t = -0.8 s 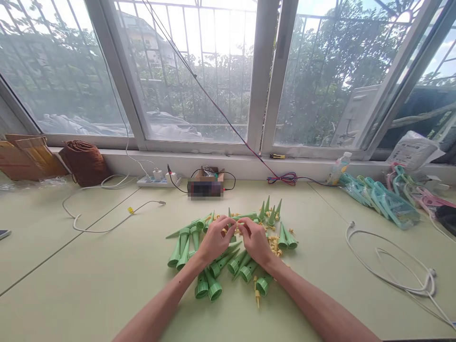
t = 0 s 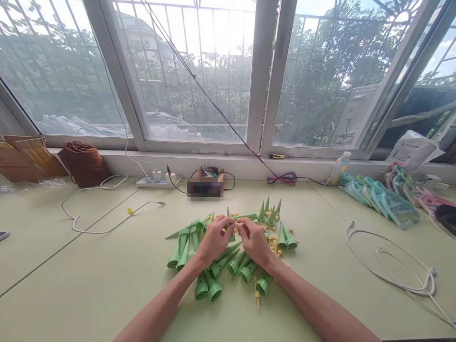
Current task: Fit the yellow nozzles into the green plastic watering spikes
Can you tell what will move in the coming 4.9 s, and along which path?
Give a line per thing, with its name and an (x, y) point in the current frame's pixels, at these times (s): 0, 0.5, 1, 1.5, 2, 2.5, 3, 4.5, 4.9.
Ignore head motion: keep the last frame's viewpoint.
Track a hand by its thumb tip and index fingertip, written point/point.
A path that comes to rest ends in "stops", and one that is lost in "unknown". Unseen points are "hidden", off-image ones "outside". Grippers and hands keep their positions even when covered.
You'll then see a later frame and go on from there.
green plastic watering spike: (237, 261) (237, 261) (237, 261) (237, 261) (237, 261) (237, 261) hidden (245, 254) (247, 256)
left hand: (235, 225)/(238, 228) (236, 225)/(239, 228) (234, 225)/(240, 226) (233, 228)/(242, 226) (234, 227)/(241, 226) (234, 228)/(239, 226) (267, 303)/(263, 274) (249, 262)/(244, 255) (245, 261)/(238, 260)
right hand: (240, 226)/(234, 226) (240, 226)/(234, 227) (245, 221)/(240, 223) (246, 220)/(242, 224) (249, 218)/(247, 224) (250, 217)/(254, 231) (253, 215)/(255, 225) stops

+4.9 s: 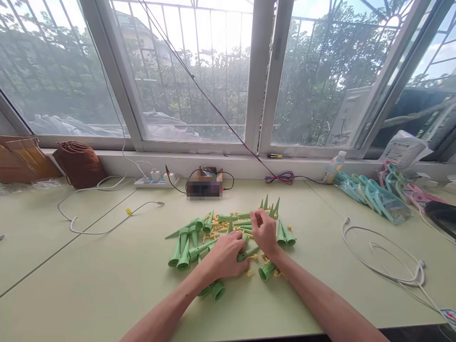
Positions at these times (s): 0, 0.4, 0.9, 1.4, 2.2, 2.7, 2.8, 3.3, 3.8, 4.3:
green plastic watering spike: (247, 254) (241, 237) (240, 224) (238, 223) (240, 224) (243, 226) (242, 226) (241, 225) (240, 223) (236, 221)
left hand: (245, 259)/(238, 258) (243, 237)/(236, 241) (242, 225)/(238, 231) (240, 226)/(241, 230) (243, 230)/(242, 232) (246, 233)/(246, 233) (247, 233)/(247, 233) (246, 230)/(245, 232) (246, 229)/(244, 229) (240, 221)/(240, 223)
right hand: (252, 212)/(253, 222) (254, 212)/(255, 219) (252, 228)/(257, 234) (247, 295)/(247, 271) (252, 233)/(252, 236) (253, 235)/(254, 242) (253, 235)/(254, 241) (255, 225)/(252, 227) (257, 224)/(254, 225) (254, 228)/(250, 230)

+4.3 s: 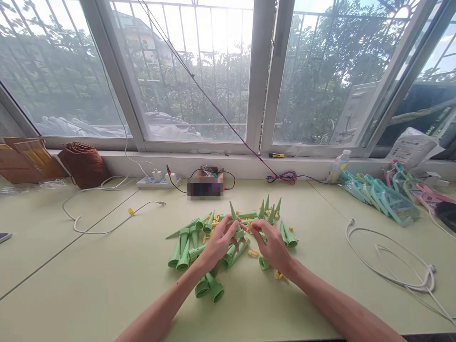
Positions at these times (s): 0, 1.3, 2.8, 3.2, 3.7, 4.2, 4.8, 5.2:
yellow nozzle: (249, 227) (243, 233) stops
left hand: (240, 221)/(241, 224) (238, 221)/(241, 229) (241, 225)/(240, 234) (241, 226)/(241, 234) (242, 226)/(241, 236) stops
right hand: (255, 229)/(251, 231) (250, 235)/(247, 241) (249, 237)/(245, 241) (249, 239)/(246, 242) stops

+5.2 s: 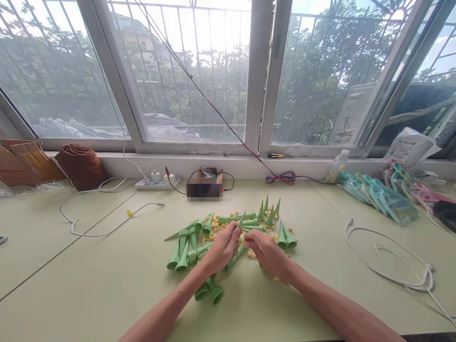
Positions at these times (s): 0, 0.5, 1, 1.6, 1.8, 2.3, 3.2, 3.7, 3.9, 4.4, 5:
yellow nozzle: (242, 237) (242, 236) (242, 236) (242, 234) (241, 233) (244, 231) stops
left hand: (242, 229)/(239, 239) (242, 229)/(239, 239) (242, 229)/(240, 238) (240, 225)/(238, 235) (238, 225)/(239, 233) (243, 230)/(247, 231) (244, 233)/(247, 229) (244, 234)/(247, 233) stops
right hand: (248, 241)/(246, 246) (247, 242)/(247, 247) (247, 241)/(246, 246) (247, 237)/(245, 243) (244, 237)/(245, 245) (246, 233)/(245, 238) (251, 228)/(249, 234) (249, 229)/(251, 236) (249, 230)/(253, 237) stops

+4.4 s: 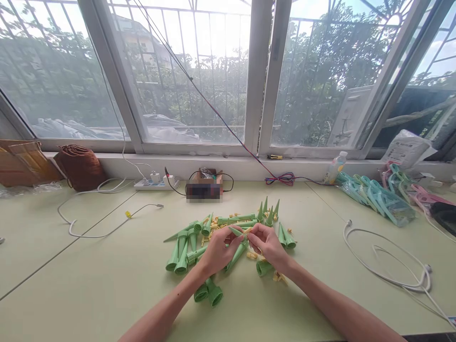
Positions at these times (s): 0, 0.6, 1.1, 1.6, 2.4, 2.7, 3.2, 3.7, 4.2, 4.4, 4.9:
green plastic watering spike: (237, 234) (236, 232) (235, 231) (236, 232) (239, 234) (240, 237) (240, 238) (238, 232) (239, 233) (241, 234) (247, 230)
left hand: (243, 237)/(245, 236) (244, 236)/(245, 236) (245, 235)/(244, 240) (242, 233)/(244, 241) (242, 238)/(244, 241) (242, 239)/(246, 239) (242, 240)/(245, 241) (243, 236)/(238, 244) (244, 238)/(241, 244) (241, 241)/(243, 247) (243, 229)/(243, 223)

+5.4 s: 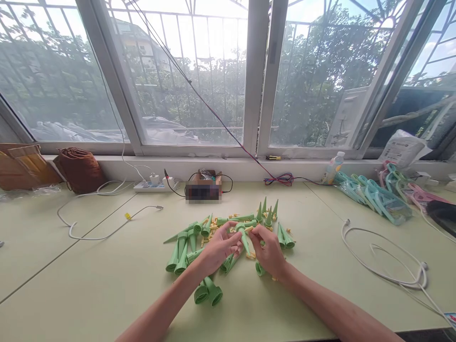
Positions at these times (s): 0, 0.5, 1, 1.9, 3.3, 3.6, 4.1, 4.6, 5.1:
green plastic watering spike: (245, 241) (245, 244) (242, 236) (241, 232) (242, 249) stops
left hand: (242, 232)/(240, 226) (245, 235)/(241, 232) (244, 238)/(242, 231) (244, 233)/(242, 231) (244, 242)/(243, 237) (242, 240)/(242, 236) stops
right hand: (252, 232)/(254, 243) (251, 235)/(254, 245) (250, 235)/(252, 244) (243, 242)/(245, 239) (255, 224)/(268, 237) (251, 234)/(257, 241) (248, 251)/(251, 254) (249, 255)/(251, 257) (250, 255)/(251, 258)

